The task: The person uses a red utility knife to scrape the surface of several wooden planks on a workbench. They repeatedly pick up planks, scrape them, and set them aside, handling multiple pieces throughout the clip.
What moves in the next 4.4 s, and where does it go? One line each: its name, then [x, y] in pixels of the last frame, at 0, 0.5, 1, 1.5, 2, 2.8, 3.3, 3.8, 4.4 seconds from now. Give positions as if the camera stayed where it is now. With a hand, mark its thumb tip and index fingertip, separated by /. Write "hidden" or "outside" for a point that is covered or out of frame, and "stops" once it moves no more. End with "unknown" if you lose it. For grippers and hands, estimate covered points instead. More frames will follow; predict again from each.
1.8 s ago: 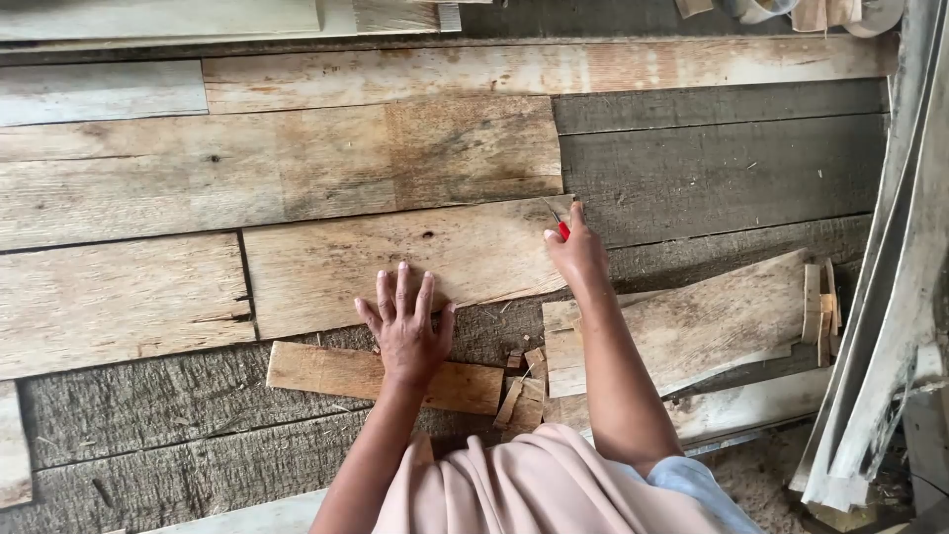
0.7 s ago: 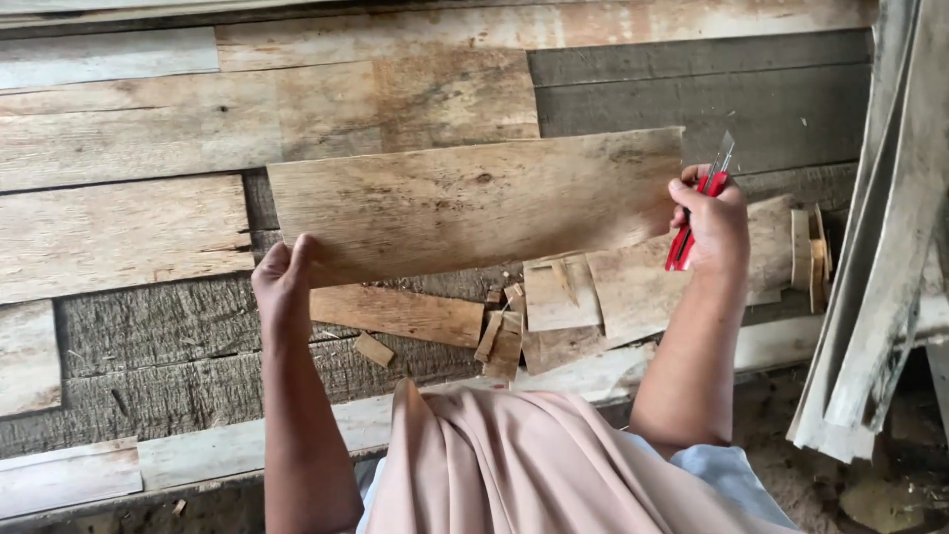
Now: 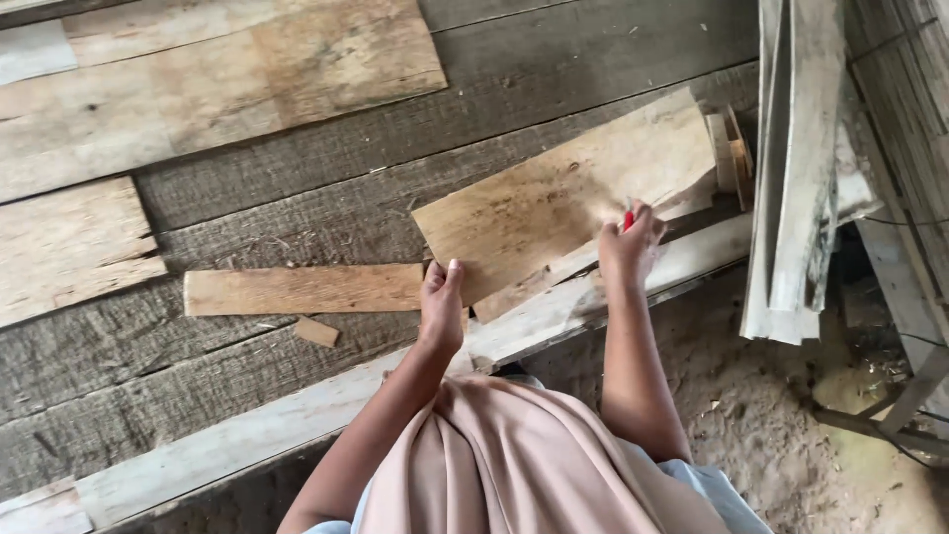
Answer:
red utility knife: [627, 220] [623, 186] [599, 174] [633, 149] [594, 184] [637, 114] [511, 225] [435, 263] [389, 267]
tan veneer plank with a knot: [564, 197] [600, 213] [583, 232] [552, 205] [563, 257] [525, 255] [431, 288] [311, 331] [220, 344]
wide veneer plank with a dark moldy end: [675, 205] [675, 205] [708, 173] [764, 136] [660, 170] [574, 128] [527, 275] [430, 354] [348, 379]
left hand: [451, 265]/[455, 262] [519, 275]/[486, 234] [599, 275]/[601, 279] [597, 254]/[585, 265] [552, 288]/[551, 281] [536, 284]/[533, 275] [514, 293]/[516, 283] [421, 377]/[419, 379] [345, 388]/[351, 388]
right hand: [615, 230]/[630, 215] [626, 216]/[611, 159] [610, 207]/[600, 185] [629, 170]/[611, 145] [588, 211]/[570, 182] [630, 112]/[620, 87] [516, 239]/[503, 235] [410, 297]/[405, 269] [410, 289]/[403, 269]

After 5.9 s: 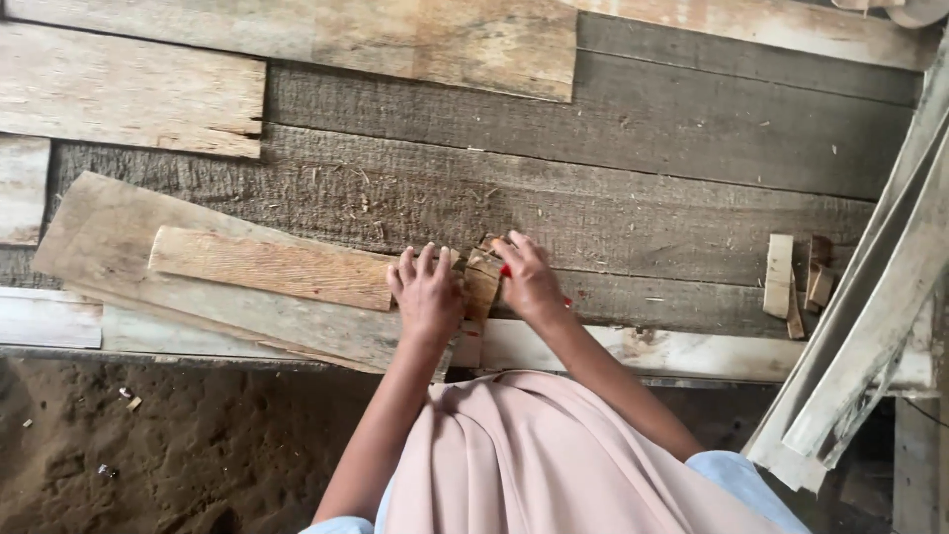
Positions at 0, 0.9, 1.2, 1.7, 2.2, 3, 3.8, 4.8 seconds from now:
red utility knife: [522, 280] [575, 245] stops
bunch of small wood scraps: [480, 282] [474, 297] [485, 295] [496, 293] [504, 293] [501, 288] [501, 257] [536, 264]
left hand: [459, 289]/[447, 252] [474, 302]/[447, 249] [470, 306]/[460, 253] [483, 300]/[479, 283] [479, 285]/[476, 278] [491, 278]/[490, 267] [519, 314]/[523, 303] [522, 312]/[524, 304]
right hand: [512, 281]/[495, 243] [483, 294]/[454, 257] [511, 288]/[485, 265] [508, 269]/[497, 255] [516, 260]/[512, 254] [517, 312]/[521, 286] [503, 270]/[508, 247] [545, 275]/[552, 253]

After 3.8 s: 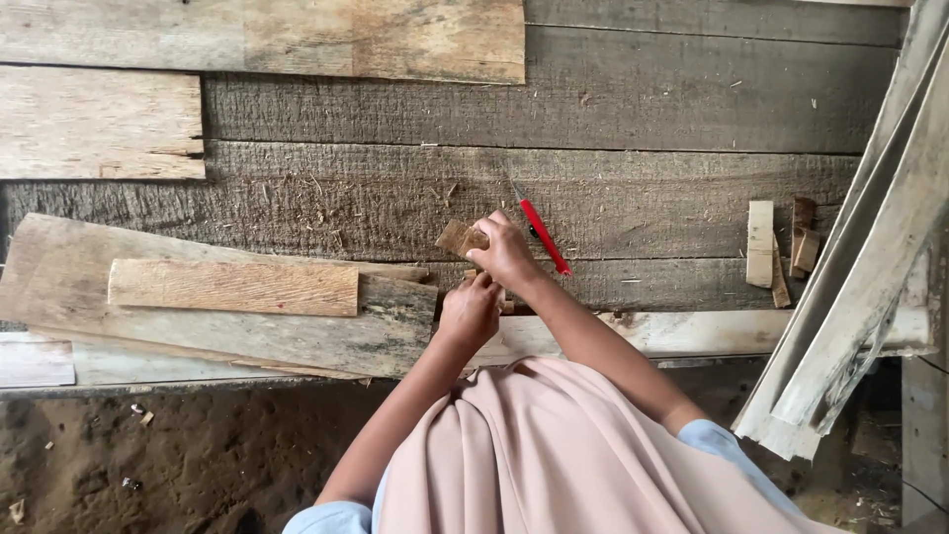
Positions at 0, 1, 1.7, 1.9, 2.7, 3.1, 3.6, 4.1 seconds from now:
bunch of small wood scraps: [469, 249] [503, 254] [489, 272] [493, 261] [662, 236] [766, 242] [831, 228] [833, 218]
bundle of long weathered veneer planks: [860, 260] [860, 260] [860, 260] [860, 260] [860, 260] [860, 260] [860, 260] [897, 207]
left hand: [493, 306]/[496, 295] [495, 303]/[496, 295] [474, 287]/[465, 273] [476, 274]/[467, 268] [661, 236]/[651, 217] [775, 261]/[752, 220] [831, 253]/[807, 233] [858, 249]/[855, 229]
right hand: [471, 263]/[475, 239] [511, 266]/[518, 241] [495, 287]/[500, 280] [493, 283]/[496, 259] [665, 248]/[663, 243] [771, 235]/[758, 234] [853, 236]/[836, 236] [827, 266]/[878, 248]

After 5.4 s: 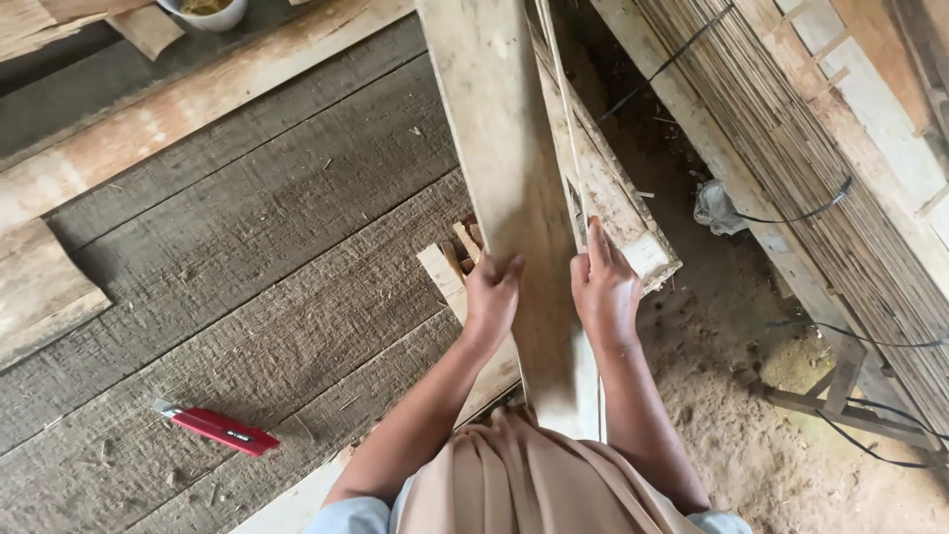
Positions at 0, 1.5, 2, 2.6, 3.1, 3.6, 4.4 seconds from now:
red utility knife: [220, 429] [220, 429] [236, 428] [258, 428] [335, 314] [265, 379] [368, 270]
long pale gray veneer plank: [571, 193] [169, 266] [39, 350] [50, 358] [312, 241] [347, 227] [410, 156]
bundle of long weathered veneer planks: [504, 178] [463, 255] stops
left hand: [521, 266]/[516, 247] [196, 445]/[185, 441] [113, 441]/[143, 442] [52, 449]/[90, 454] [73, 448]/[112, 432] [138, 430]/[163, 420] [191, 451]/[228, 425]
right hand: [594, 253]/[591, 219] [326, 338]/[349, 287] [264, 457]/[241, 442] [221, 421]/[227, 413] [311, 284]/[334, 300] [225, 367]/[247, 365] [336, 264]/[354, 260]

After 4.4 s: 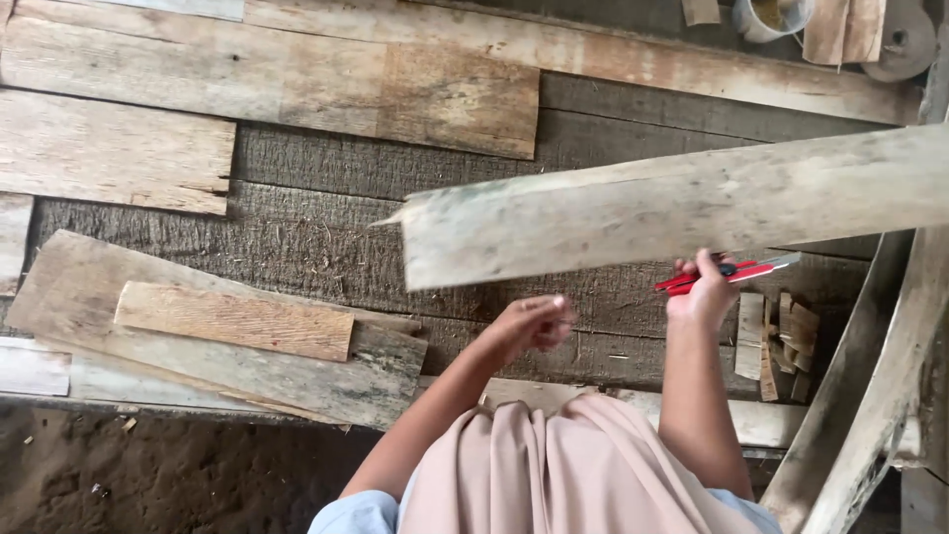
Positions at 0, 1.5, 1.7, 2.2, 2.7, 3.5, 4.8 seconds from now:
red utility knife: [724, 274] [535, 254] [515, 236] [338, 318] [399, 294] [529, 332] [519, 338]
narrow orange-brown wood strip: [234, 320] [234, 320] [234, 320] [230, 318] [260, 275] [477, 236] [470, 235]
long pale gray veneer plank: [712, 205] [691, 223] stops
left hand: [562, 304]/[570, 304] [474, 261]/[469, 225] [452, 256]/[451, 220] [315, 325]/[311, 286] [380, 308]/[392, 284] [475, 282]/[471, 244] [425, 267]/[436, 226]
right hand: [701, 251]/[721, 259] [522, 242]/[534, 229] [492, 246]/[511, 232] [388, 290]/[395, 280] [392, 305]/[405, 298] [503, 325]/[514, 317] [496, 325]/[507, 320]

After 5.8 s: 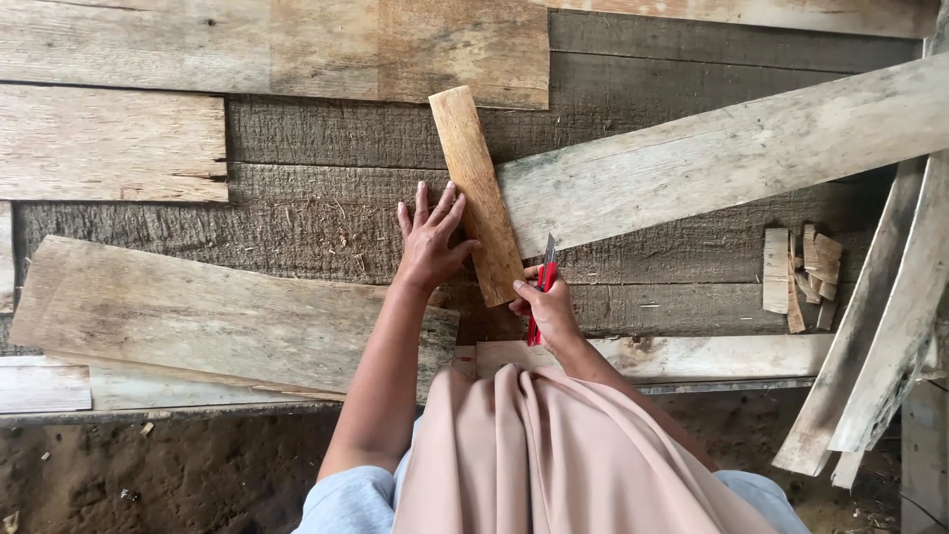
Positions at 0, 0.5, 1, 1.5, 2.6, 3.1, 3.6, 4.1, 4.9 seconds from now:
red utility knife: [543, 289] [542, 284] [532, 273] [591, 230] [518, 184] [497, 177] [507, 199] [526, 268] [498, 189]
left hand: [479, 248]/[465, 197] [478, 248]/[470, 201] [485, 262]/[480, 194] [494, 273]/[478, 202] [488, 258]/[483, 192] [493, 270]/[481, 195] [492, 263]/[484, 192] [478, 246]/[483, 186] [484, 254]/[485, 187]
right hand: [516, 282]/[525, 275] [515, 282]/[524, 277] [516, 283]/[528, 275] [576, 217]/[579, 217] [517, 197]/[522, 194] [497, 194]/[507, 182] [511, 210]/[513, 212] [530, 286]/[535, 271] [499, 194]/[509, 186]

